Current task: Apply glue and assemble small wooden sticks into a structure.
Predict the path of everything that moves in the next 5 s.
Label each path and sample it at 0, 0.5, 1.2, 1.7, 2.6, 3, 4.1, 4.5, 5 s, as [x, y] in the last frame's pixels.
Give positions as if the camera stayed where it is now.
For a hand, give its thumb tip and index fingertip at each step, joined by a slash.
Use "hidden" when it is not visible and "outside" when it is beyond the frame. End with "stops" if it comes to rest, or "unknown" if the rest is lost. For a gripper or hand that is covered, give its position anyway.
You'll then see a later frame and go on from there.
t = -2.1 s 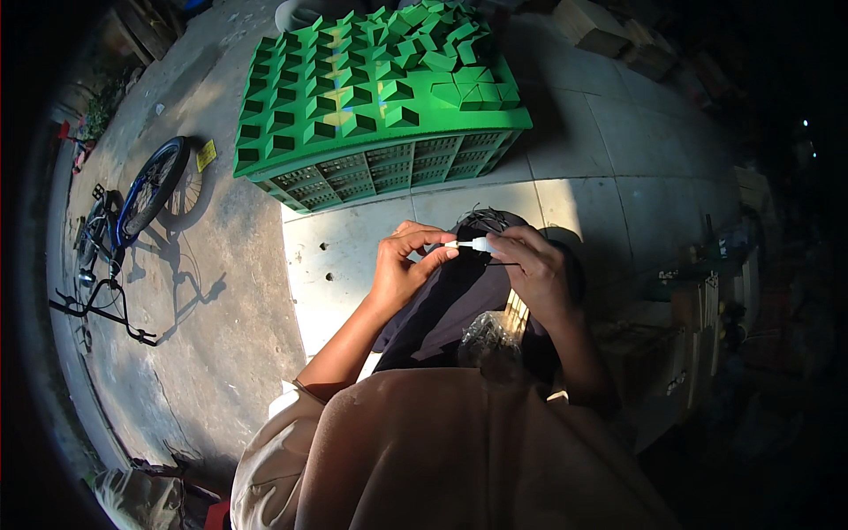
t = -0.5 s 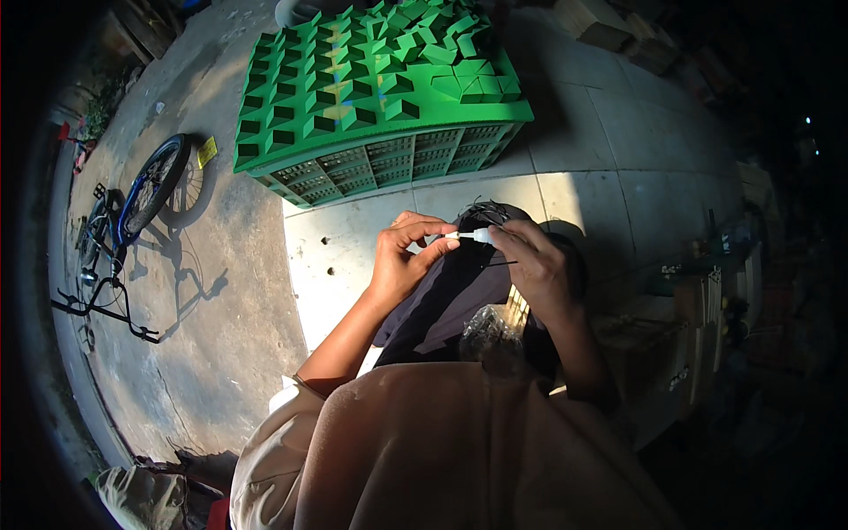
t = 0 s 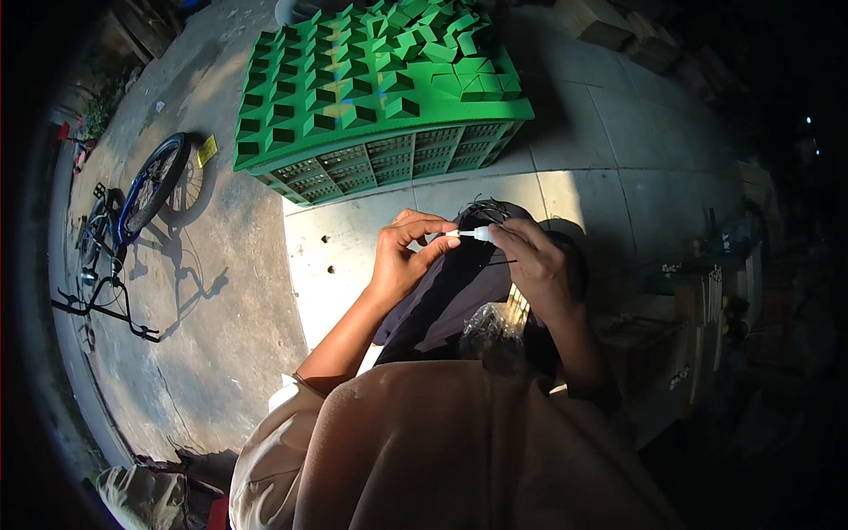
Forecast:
small white glue bottle: [486, 235] [486, 234] [486, 234] [519, 260] [657, 424] [668, 421] [668, 421] hidden hidden
thin metal needle tool: [504, 261] [503, 261] [503, 262] [604, 367] [663, 439] hidden [711, 210] [728, 245] hidden
small pale bead: [452, 233] [452, 235] [452, 235] [459, 234] [449, 223] [465, 234] [641, 248] [691, 253] [674, 275]
wooden stick with black string: hidden hidden hidden hidden hidden hidden [702, 218] [715, 255] [699, 287]
left hand: [456, 241]/[454, 228] [455, 242]/[454, 228] [454, 241]/[452, 227] [459, 242]/[460, 228] [443, 231]/[446, 218] [459, 244]/[463, 228] [528, 224]/[527, 204] [428, 232]/[421, 214] [415, 241]/[408, 225]
right hand: [510, 242]/[499, 228] [510, 242]/[498, 228] [508, 242]/[497, 229] [517, 269]/[525, 252] [651, 429]/[655, 431] [595, 339]/[597, 340] [703, 231]/[706, 229] [717, 262]/[719, 258] [700, 298]/[702, 297]

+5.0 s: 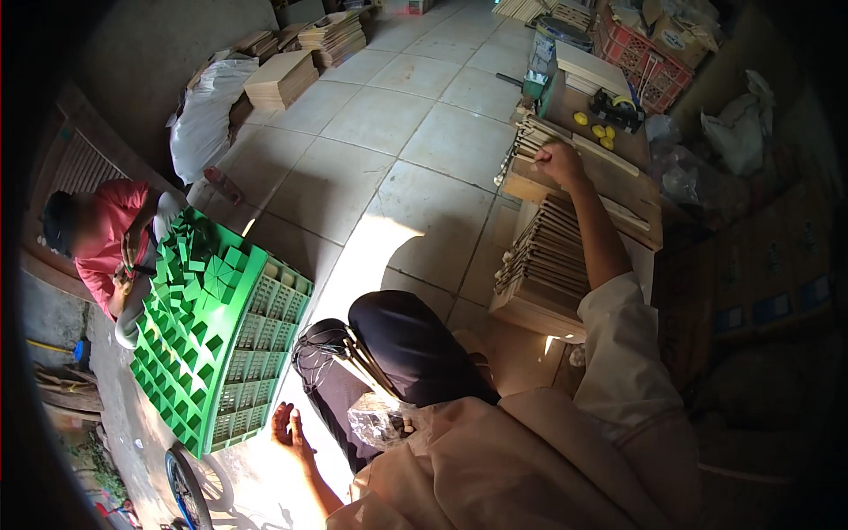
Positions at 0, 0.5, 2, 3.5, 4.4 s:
small pale bead: hidden hidden hidden [317, 418] [325, 395]
wooden stick with black string: hidden hidden [367, 403] [340, 406] [340, 406]
clear plastic bag of beads: [379, 420] [379, 420] [391, 409] [399, 421] [399, 421]
left hand: [294, 412]/[283, 406] [302, 409]/[295, 402] [414, 428]/[407, 426] [320, 421]/[320, 411] [328, 399]/[329, 387]
right hand: [540, 162]/[541, 158] [478, 191]/[493, 197] [351, 346]/[353, 340] [357, 343]/[353, 337] [369, 346]/[353, 346]

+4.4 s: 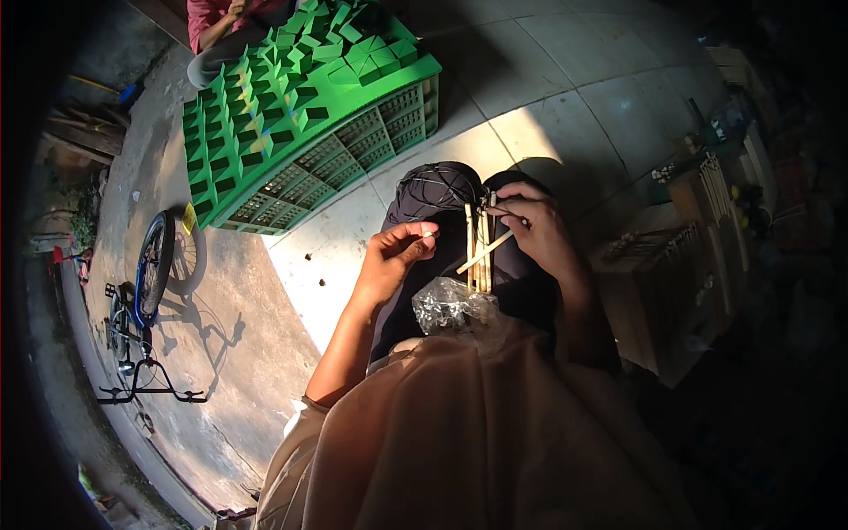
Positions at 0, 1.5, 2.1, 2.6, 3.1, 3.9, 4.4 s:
thin metal needle tool: [504, 211] [483, 205] [456, 233] [455, 236] [456, 237] [468, 241] [460, 239]
small pale bead: [428, 235] [431, 239] [396, 240] [399, 239] [399, 238] [405, 247] [408, 250]
left hand: [430, 241]/[436, 229] [428, 244]/[430, 232] [401, 247]/[398, 233] [401, 247]/[398, 231] [403, 245]/[402, 230] [407, 250]/[403, 239] [408, 254]/[406, 246]
right hand: [511, 218]/[498, 207] [469, 221]/[467, 221] [436, 235]/[441, 229] [432, 235]/[438, 231] [433, 236]/[439, 231] [435, 241]/[444, 237] [426, 244]/[433, 243]

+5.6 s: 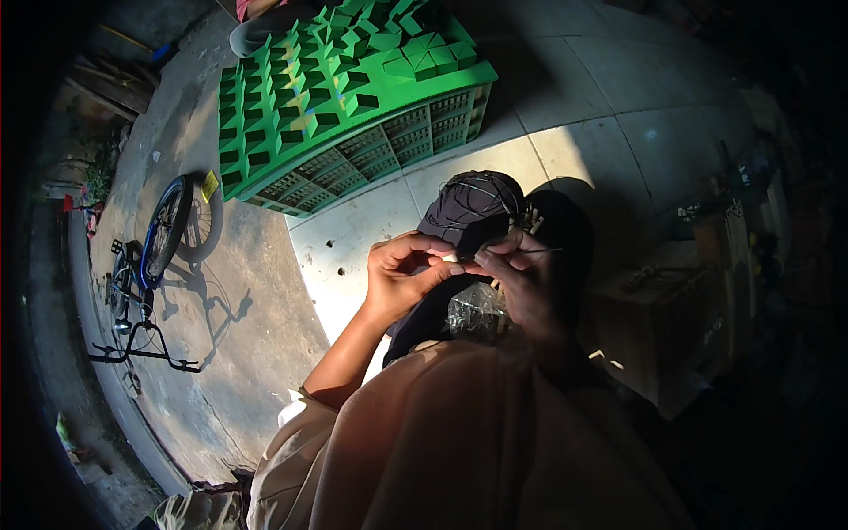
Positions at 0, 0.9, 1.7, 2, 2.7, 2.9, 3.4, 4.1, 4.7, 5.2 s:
small white glue bottle: hidden hidden hidden hidden hidden hidden hidden [666, 277] [431, 201] [420, 193]
thin metal needle tool: [519, 253] [527, 248] [524, 248] [521, 251] [508, 243] [644, 244] [728, 454] hidden hidden hidden
small pale bead: [449, 258] [458, 257] [455, 259] [455, 262] [453, 262] [441, 250] [421, 219] [404, 206] [395, 204] [394, 201]
left hand: [454, 268]/[448, 251] [457, 265]/[458, 249] [455, 267]/[458, 253] [456, 272]/[456, 259] [454, 270]/[454, 260] [442, 256]/[443, 246] [421, 223]/[424, 213] [400, 212]/[399, 197] [396, 210]/[375, 181] [397, 208]/[375, 179]
right hand: [485, 252]/[496, 250] [498, 250]/[507, 248] [493, 254]/[500, 250] [488, 253]/[497, 252] [487, 250]/[496, 249] [631, 238]/[632, 231] [730, 434]/[733, 428] [664, 290]/[674, 279] [449, 205]/[442, 189] [445, 197]/[430, 182]

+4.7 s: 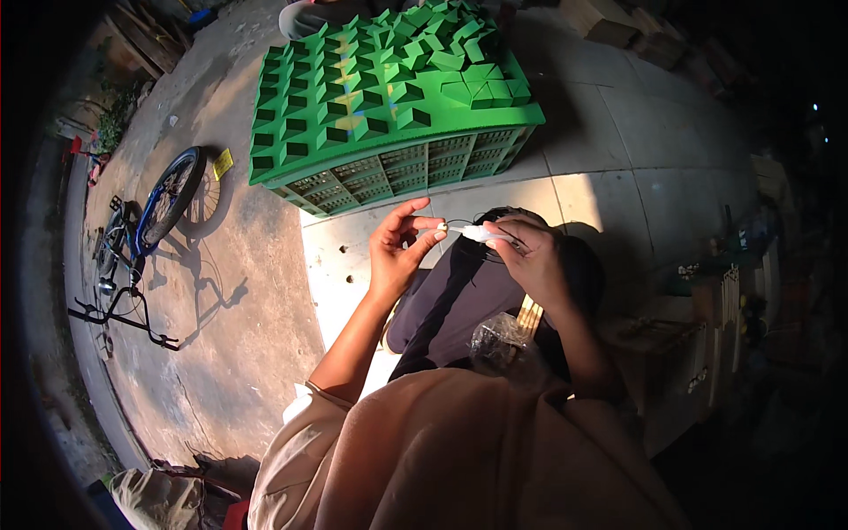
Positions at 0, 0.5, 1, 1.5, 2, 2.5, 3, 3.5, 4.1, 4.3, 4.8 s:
small white glue bottle: [481, 233] [475, 224] [469, 220] [468, 220] [501, 227] [684, 408] stops
small pale bead: [441, 228] [441, 225] [441, 223] [441, 223] [442, 220] [428, 207] [430, 209] [435, 221] [657, 240] [679, 243] [687, 276]
wooden stick with black string: hidden hidden hidden hidden hidden hidden hidden [512, 283] [685, 216] [699, 224] [726, 282]
left hand: [441, 233]/[425, 201] [442, 232]/[426, 200] [444, 228]/[428, 196] [444, 227]/[429, 195] [444, 225]/[425, 193] [423, 210]/[404, 174] [427, 216]/[406, 176] [434, 227]/[409, 183] [539, 203]/[537, 168] [532, 221]/[528, 184] [408, 249]/[392, 219]
right hand: [496, 240]/[493, 224] [497, 232]/[486, 215] [491, 223]/[487, 218] [493, 224]/[487, 216] [519, 236]/[517, 216] [680, 408]/[684, 412] [681, 417]/[683, 422] [515, 297]/[526, 294] [682, 239]/[684, 238] [704, 245]/[704, 240] [727, 295]/[728, 296]

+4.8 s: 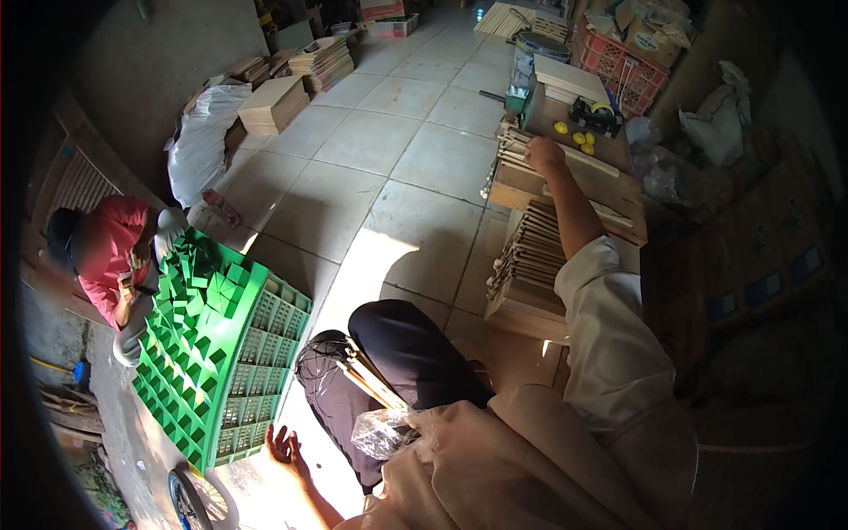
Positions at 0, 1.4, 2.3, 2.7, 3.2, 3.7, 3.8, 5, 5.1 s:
thin metal needle tool: hidden [389, 359] [344, 357] [321, 356] [307, 338] hidden hidden hidden [412, 363]
wooden stick with black string: hidden hidden [368, 384] [354, 390] [348, 380] [323, 430] [325, 428] [402, 413] [402, 413]
clear plastic bag of beads: [383, 432] [395, 419] [388, 424] [388, 424] [388, 424] [410, 397] [442, 400] hidden hidden
small pale bead: hidden hidden hidden hidden hidden hidden hidden [315, 424] [338, 419]
left hand: [291, 432]/[269, 424] [429, 429]/[422, 427] [390, 454]/[393, 443] [361, 465]/[369, 447] [367, 450]/[353, 413] [269, 417]/[287, 417] [261, 416]/[280, 414] [310, 426]/[321, 420] [335, 421]/[348, 417]
right hand: [530, 155]/[531, 154] [387, 378]/[388, 375] [349, 381]/[357, 370] [328, 385]/[322, 377] [300, 384]/[285, 369] [419, 450]/[398, 430] [469, 422]/[468, 412] [441, 393]/[437, 369] [411, 385]/[411, 363]

